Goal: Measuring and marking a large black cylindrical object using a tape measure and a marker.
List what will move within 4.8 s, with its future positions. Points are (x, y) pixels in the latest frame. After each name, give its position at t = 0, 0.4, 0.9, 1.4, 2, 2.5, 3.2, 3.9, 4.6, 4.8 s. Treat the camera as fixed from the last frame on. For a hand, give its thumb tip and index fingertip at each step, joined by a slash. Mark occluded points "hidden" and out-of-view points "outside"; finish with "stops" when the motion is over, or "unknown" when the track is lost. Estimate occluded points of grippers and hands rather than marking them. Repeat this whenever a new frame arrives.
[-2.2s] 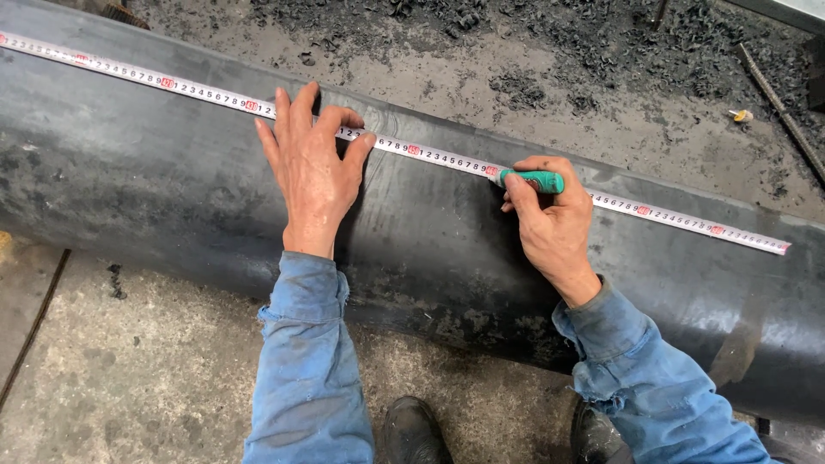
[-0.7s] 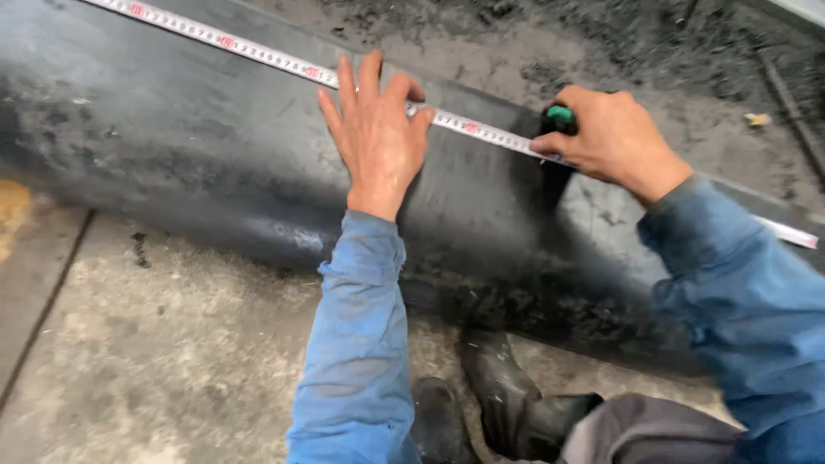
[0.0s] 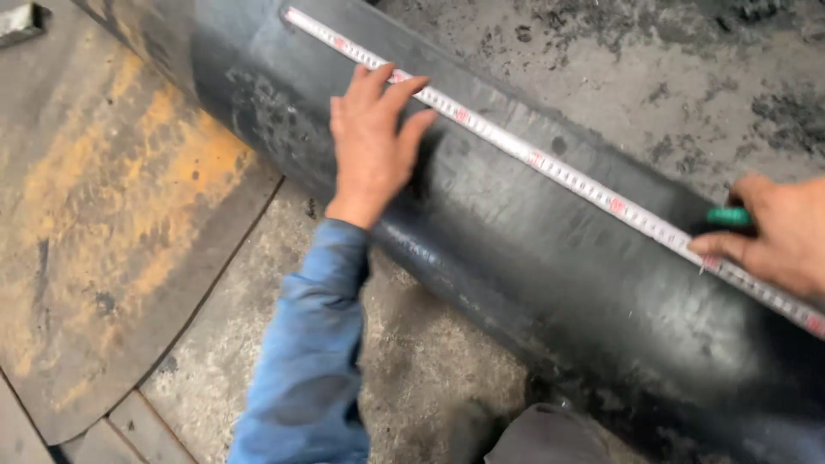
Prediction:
white measuring tape strip: (617, 206) (625, 217) (633, 226) (624, 220) (620, 218) (529, 176) (504, 166) (503, 171) (381, 48) (375, 39)
green marker pen: (730, 217) (751, 245) (803, 266) (818, 266) (814, 263) (495, 138) (475, 133) (476, 135) outside outside
left hand: (431, 122)/(421, 87) (431, 105)/(430, 75) (425, 101)/(413, 88) (426, 96)/(410, 89) (428, 101)/(411, 91) (423, 100)/(410, 86) (424, 102)/(413, 84) (424, 103)/(413, 85) (446, 83)/(449, 42) (448, 79)/(446, 38)
right hand: (690, 251)/(740, 214) (707, 269)/(747, 244) (748, 291)/(795, 260) (748, 297)/(814, 267) (736, 294)/(801, 265) (472, 129)/(485, 123) (460, 118)/(476, 122) (463, 119)/(478, 126) outside outside

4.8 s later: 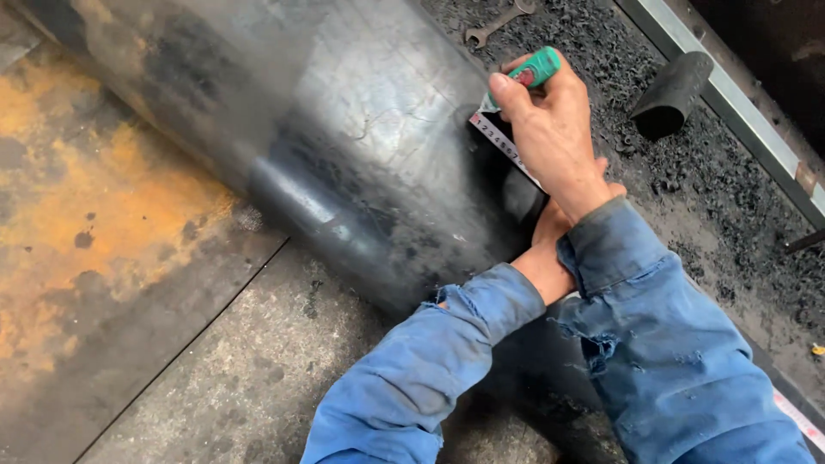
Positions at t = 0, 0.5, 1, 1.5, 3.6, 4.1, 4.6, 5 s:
white measuring tape strip: (508, 148) (499, 135) (499, 133) (532, 162) outside (406, 28) outside outside
green marker pen: (526, 75) (511, 74) (512, 75) (613, 123) hidden (525, 129) (447, 16) (436, 16)
left hand: (622, 227)/(621, 189) (624, 232)/(628, 194) (630, 223)/(624, 190) (639, 235)/(656, 185) outside outside outside outside
right hand: (496, 80)/(507, 76) (483, 82)/(496, 77) (483, 85)/(498, 78) (583, 117)/(596, 112) unknown

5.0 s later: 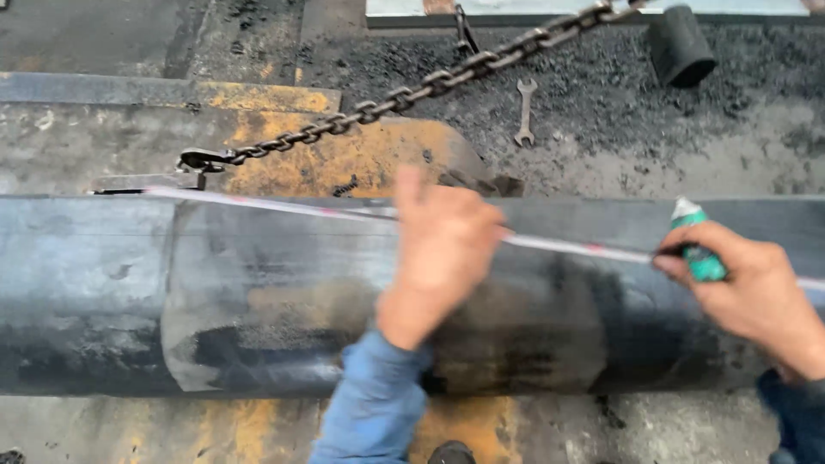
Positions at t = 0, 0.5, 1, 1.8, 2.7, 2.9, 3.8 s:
white measuring tape strip: (516, 240) (446, 233) (444, 231) (419, 228) (424, 228) (421, 231) (403, 228)
green marker pen: (696, 242) (739, 218) (766, 213) (744, 206) (745, 208) (740, 205) (733, 205)
left hand: (498, 229)/(495, 229) (352, 233)/(341, 231) (372, 231)/(359, 225) (342, 228)/(328, 222) (347, 229)/(334, 222) (349, 230)/(336, 226) (361, 229)/(350, 225)
right hand: (660, 266)/(668, 246) (709, 233)/(714, 216) (725, 235)/(743, 215) (708, 227)/(719, 208) (707, 231)/(721, 210) (705, 231)/(716, 209) (702, 227)/(713, 219)

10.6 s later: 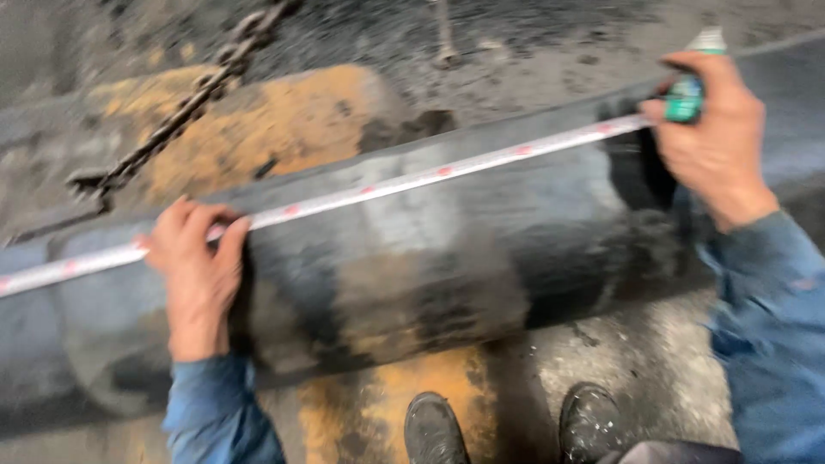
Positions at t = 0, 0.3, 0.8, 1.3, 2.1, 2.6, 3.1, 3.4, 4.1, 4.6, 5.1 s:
white measuring tape strip: (291, 210) (294, 208) (293, 207) (292, 207) (294, 209) (294, 208) (296, 206) (298, 207) (364, 194) (291, 207) (308, 201)
green marker pen: (690, 85) (572, 99) (403, 173) (396, 182) (395, 183) (397, 183) (415, 168) (446, 148) (417, 121) (425, 132) (479, 120)
left hand: (243, 224)/(230, 222) (245, 223)/(234, 220) (246, 222)/(237, 220) (245, 223)/(236, 220) (247, 222)/(237, 219) (248, 222)/(239, 218) (250, 221)/(241, 217) (250, 221)/(241, 218) (244, 222)/(230, 217) (233, 229)/(212, 214) (31, 279)/outside
right hand: (652, 107)/(671, 74) (545, 104)/(545, 88) (381, 184)/(391, 176) (376, 189)/(385, 179) (374, 193)/(384, 183) (377, 192)/(386, 182) (394, 178)/(398, 172) (422, 155)/(421, 133) (414, 179)/(409, 142) (414, 176)/(422, 149) (464, 153)/(471, 131)

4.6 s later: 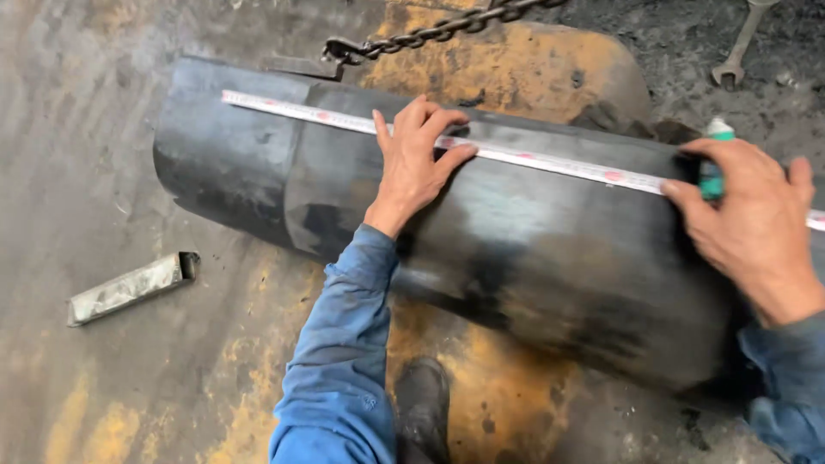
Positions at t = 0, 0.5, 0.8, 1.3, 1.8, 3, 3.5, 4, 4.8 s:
white measuring tape strip: (526, 159) (538, 160) (563, 165) (503, 167) (496, 165) (499, 153) (493, 155) (472, 159) (256, 96)
green marker pen: (715, 157) (762, 172) (800, 190) hidden hidden (415, 120) (411, 125) (412, 121) (213, 57)
left hand: (466, 151)/(458, 129) (299, 107)/(280, 82) (309, 109)/(295, 91) (308, 111)/(297, 98) (306, 115)/(300, 106) (313, 108)/(307, 101) (315, 109)/(308, 102) (313, 111)/(303, 101) (306, 109)/(306, 95)
right hand: (665, 193)/(695, 172) (712, 197)/(738, 179) (754, 200)/(776, 180) unknown

